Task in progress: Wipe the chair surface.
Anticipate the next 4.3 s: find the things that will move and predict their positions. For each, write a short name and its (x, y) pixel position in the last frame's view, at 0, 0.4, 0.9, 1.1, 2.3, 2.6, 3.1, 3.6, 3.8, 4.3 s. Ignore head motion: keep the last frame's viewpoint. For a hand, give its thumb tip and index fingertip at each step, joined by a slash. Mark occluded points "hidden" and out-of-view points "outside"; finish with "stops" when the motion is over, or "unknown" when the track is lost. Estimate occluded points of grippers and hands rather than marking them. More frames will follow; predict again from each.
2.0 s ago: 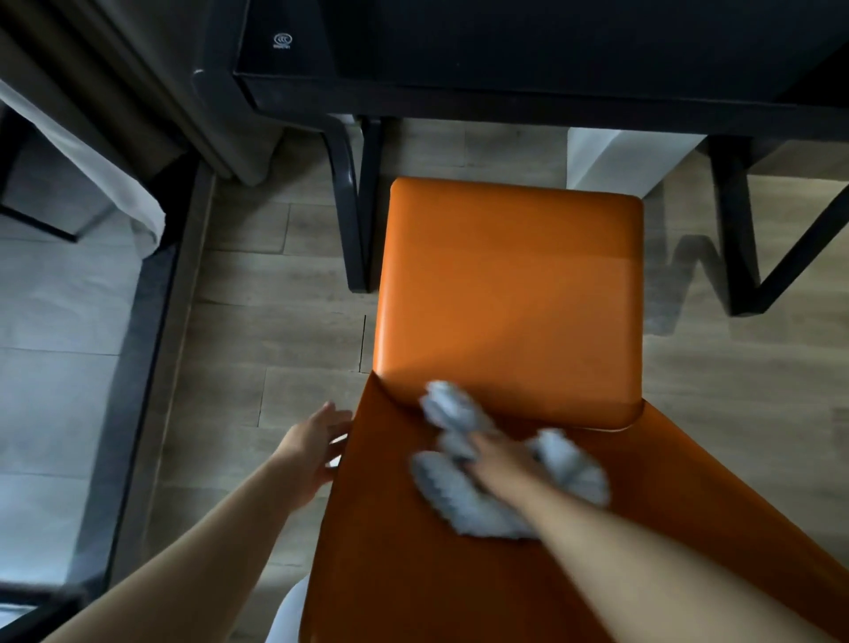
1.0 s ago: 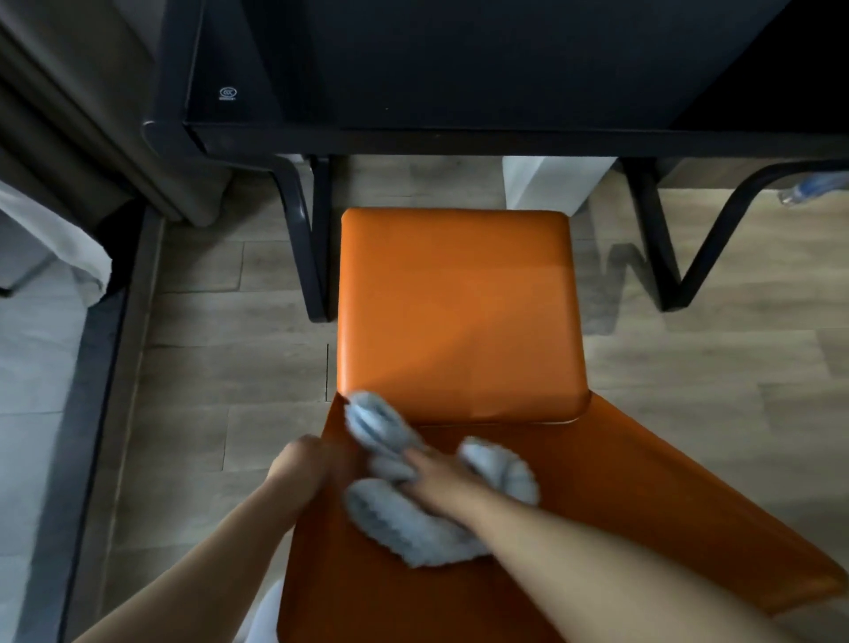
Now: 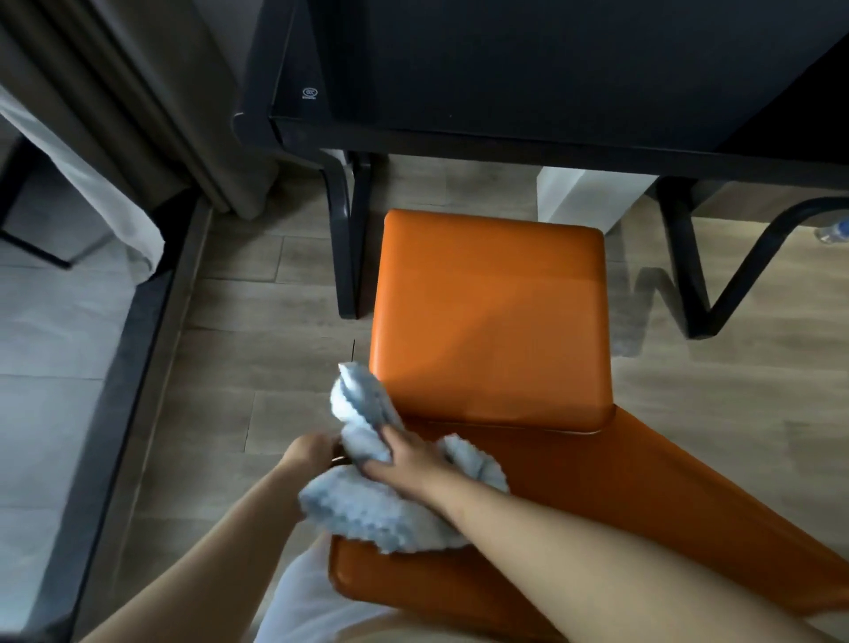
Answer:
light blue striped cloth: (378, 488) (351, 483) (424, 506) (637, 524) (583, 571) (579, 559) (572, 539) (457, 513) (366, 554) (375, 599)
left hand: (343, 443)/(353, 450) (327, 422)/(344, 437) (373, 414)/(388, 422) (435, 478)/(429, 454) (435, 516)/(422, 548) (435, 518)/(418, 557) (385, 497)/(391, 479) (355, 468)/(373, 451) (295, 462)/(348, 444) (249, 462)/(301, 450)
right hand: (369, 485)/(367, 447) (326, 457)/(343, 417) (410, 455)/(397, 441) (530, 509)/(543, 498) (544, 536)/(524, 481) unknown

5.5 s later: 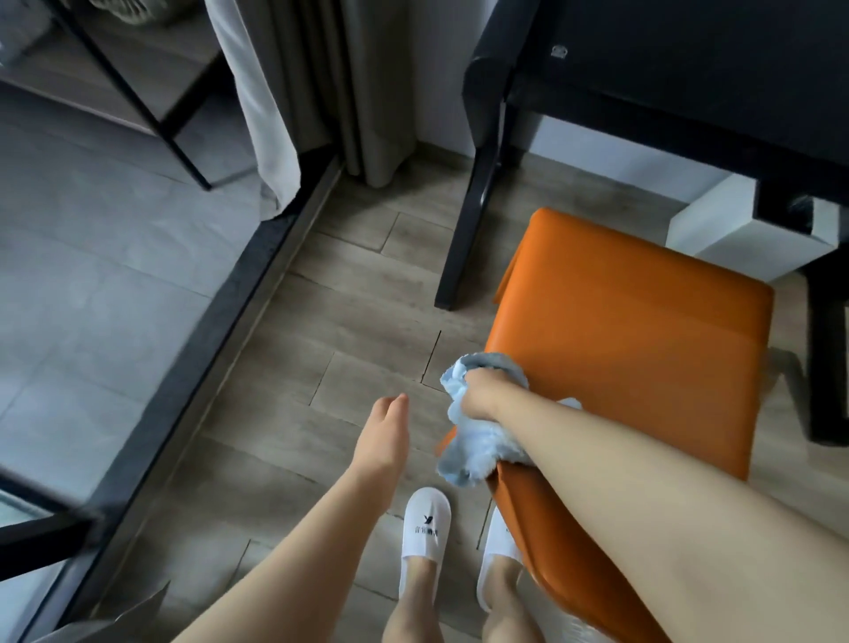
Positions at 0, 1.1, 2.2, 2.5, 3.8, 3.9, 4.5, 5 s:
light blue striped cloth: (478, 427) outside outside outside outside (848, 589) (756, 531) (762, 533)
left hand: (399, 395)/(407, 395) outside/(695, 576) outside outside (814, 623)/(748, 595) (773, 595)/(711, 566) (720, 536)/(671, 506) (708, 524)/(662, 498)
right hand: (461, 402)/(471, 395) outside outside outside outside outside/(838, 523) (766, 485)/(769, 474) (775, 492)/(776, 483)

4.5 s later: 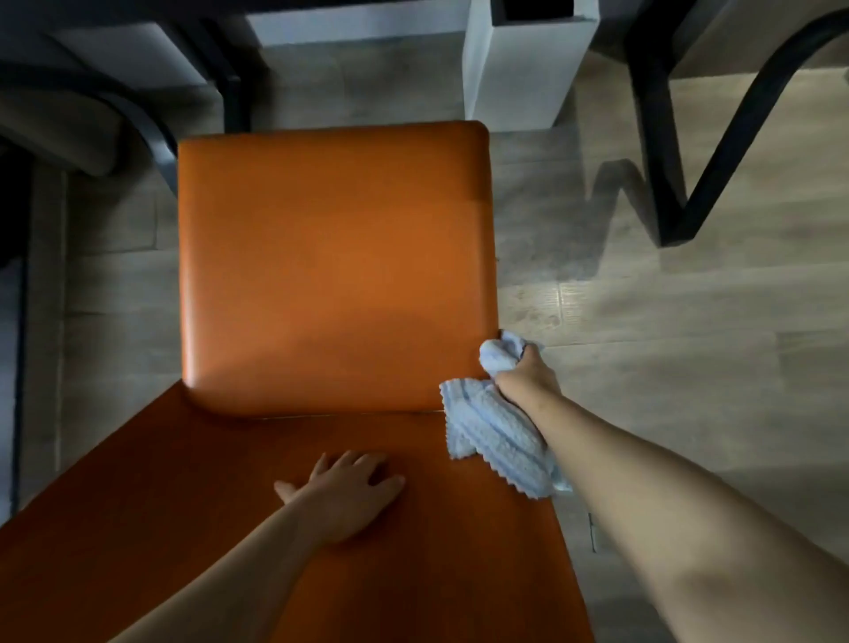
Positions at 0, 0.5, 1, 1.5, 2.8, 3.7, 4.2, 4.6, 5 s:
light blue striped cloth: (497, 422) (499, 422) (506, 423) (508, 429) outside (98, 622) outside outside outside
left hand: (404, 471)/(385, 445) (407, 455)/(389, 434) (400, 460)/(389, 437) (397, 456)/(385, 438) outside outside outside outside outside
right hand: (495, 370)/(513, 350) (501, 376)/(518, 357) (495, 382)/(510, 361) (494, 390)/(513, 363) outside outside/(27, 542) outside outside outside

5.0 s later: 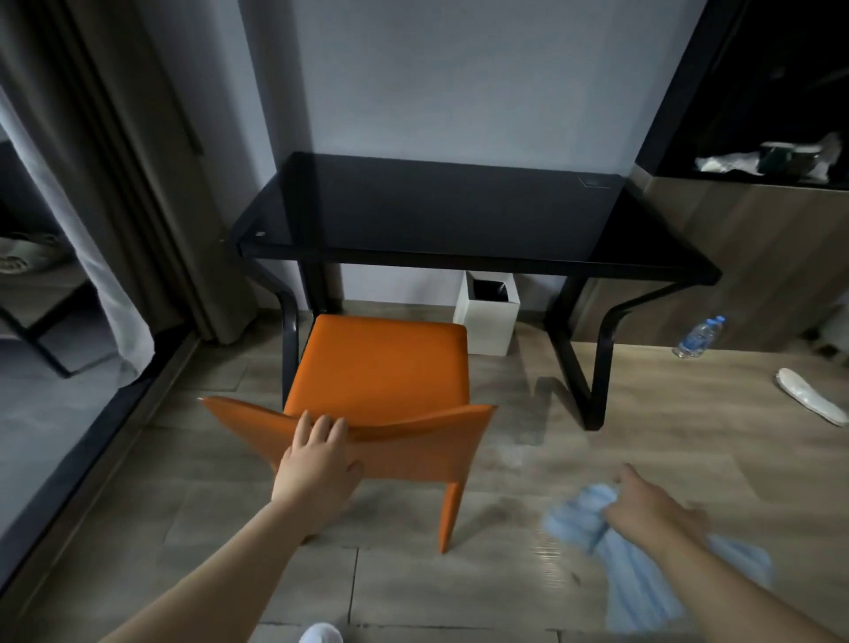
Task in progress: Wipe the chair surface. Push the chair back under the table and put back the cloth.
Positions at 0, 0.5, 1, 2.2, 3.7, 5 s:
light blue striped cloth: (639, 557) (431, 488) (376, 471) (399, 337) (378, 272) (286, 216)
orange chair: (378, 418) (380, 413) (377, 414) (386, 346) (430, 331) (430, 331)
left hand: (360, 451)/(344, 409) (313, 433)/(289, 423) (296, 400)/(286, 423) (335, 292)/(326, 299) (355, 241)/(359, 258) (234, 200)/(232, 197)
right hand: (608, 508)/(610, 482) (432, 437)/(427, 453) (404, 386)/(412, 420) (403, 292)/(411, 308) (384, 223)/(379, 233) (287, 212)/(286, 220)

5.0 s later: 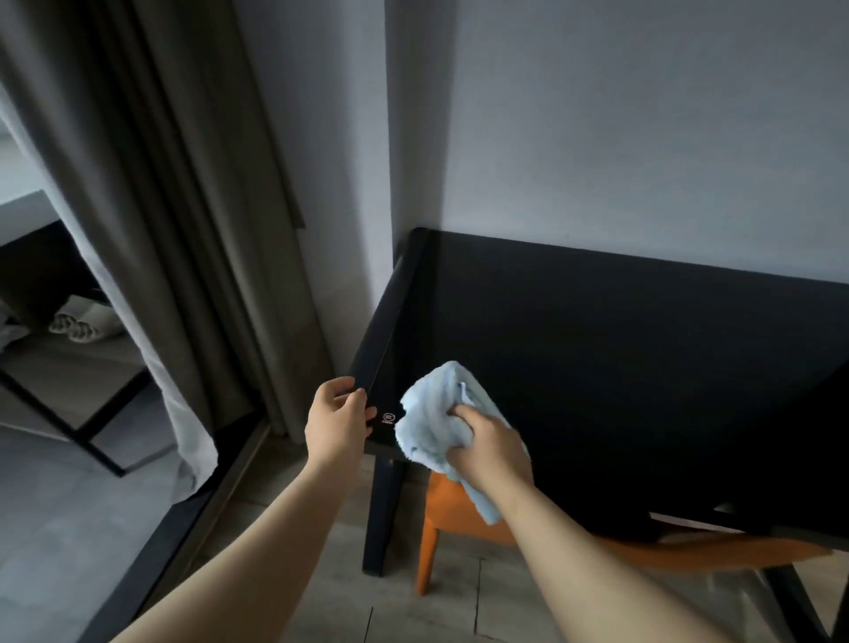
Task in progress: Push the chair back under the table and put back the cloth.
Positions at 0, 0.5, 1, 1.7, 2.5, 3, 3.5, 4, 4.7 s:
light blue striped cloth: (444, 422) (330, 542) (543, 519) outside outside outside outside outside outside
left hand: (359, 391)/(355, 379) (285, 398)/(285, 381) (501, 406)/(497, 401) outside outside outside outside outside outside
right hand: (449, 421)/(442, 425) (329, 517)/(325, 496) (580, 485)/(572, 481) unknown

